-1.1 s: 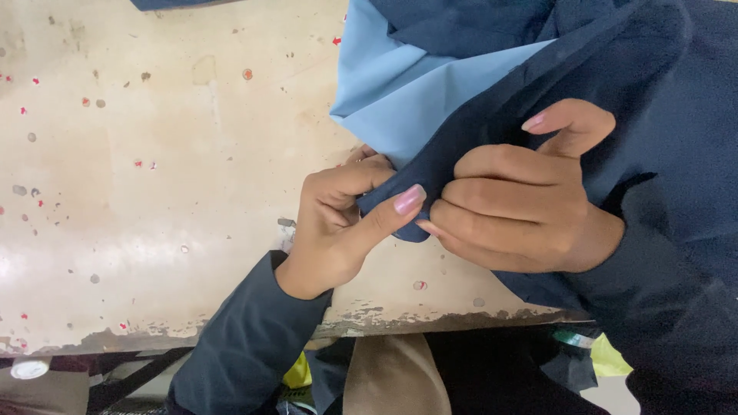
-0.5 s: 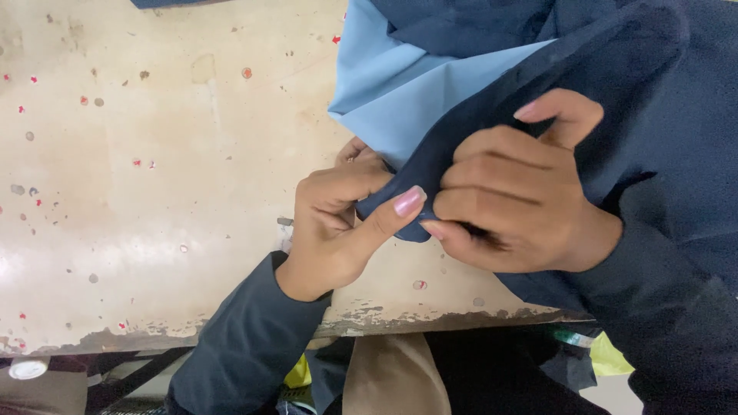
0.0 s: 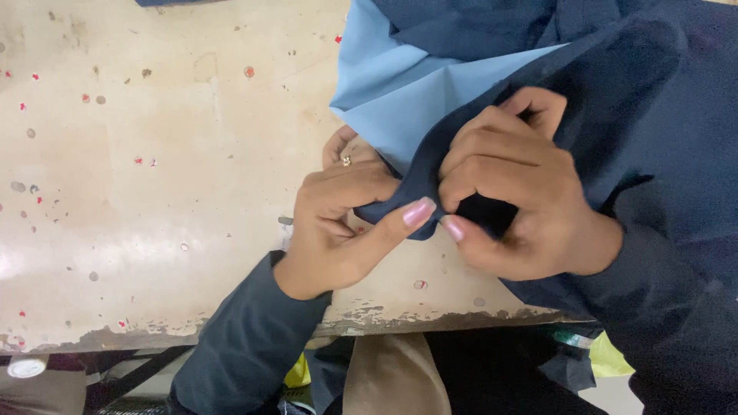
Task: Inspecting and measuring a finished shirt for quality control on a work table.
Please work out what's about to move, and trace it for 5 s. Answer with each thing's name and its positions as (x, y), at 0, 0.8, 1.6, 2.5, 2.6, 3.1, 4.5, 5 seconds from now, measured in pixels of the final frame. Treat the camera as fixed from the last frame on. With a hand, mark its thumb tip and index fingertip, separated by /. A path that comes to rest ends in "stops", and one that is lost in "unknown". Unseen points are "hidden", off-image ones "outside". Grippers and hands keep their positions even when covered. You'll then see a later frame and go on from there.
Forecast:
navy shirt with light blue panel: (565, 92) (630, 242) (596, 195) (613, 205) (614, 204) (593, 195) (625, 135) (615, 141)
left hand: (427, 208)/(405, 234) (547, 173)/(524, 166) (421, 157)/(427, 156) (447, 164)/(396, 98) (443, 164)/(395, 106) (437, 266)/(442, 157) (437, 231)/(456, 218) (420, 236)/(434, 221)
right hand: (448, 206)/(455, 212) (537, 166)/(564, 54) (550, 210)/(547, 186) (460, 201)/(491, 162) (462, 184)/(494, 146) outside (454, 166)/(450, 164) (450, 162)/(454, 157)

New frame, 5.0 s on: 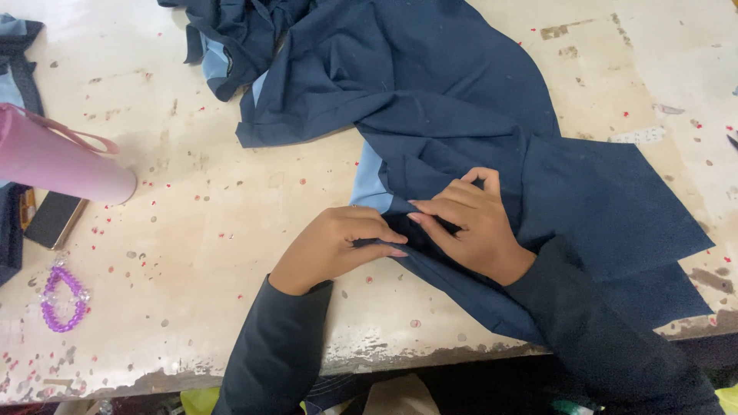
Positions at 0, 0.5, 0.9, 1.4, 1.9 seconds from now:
left hand: (401, 255)/(407, 244) (403, 242)/(391, 235) (403, 243)/(388, 226) (384, 228)/(379, 218) (373, 222)/(369, 211)
right hand: (415, 213)/(416, 209) (415, 235)/(409, 236) (420, 236)/(413, 240) (532, 239)/(505, 208) (540, 265)/(528, 241)

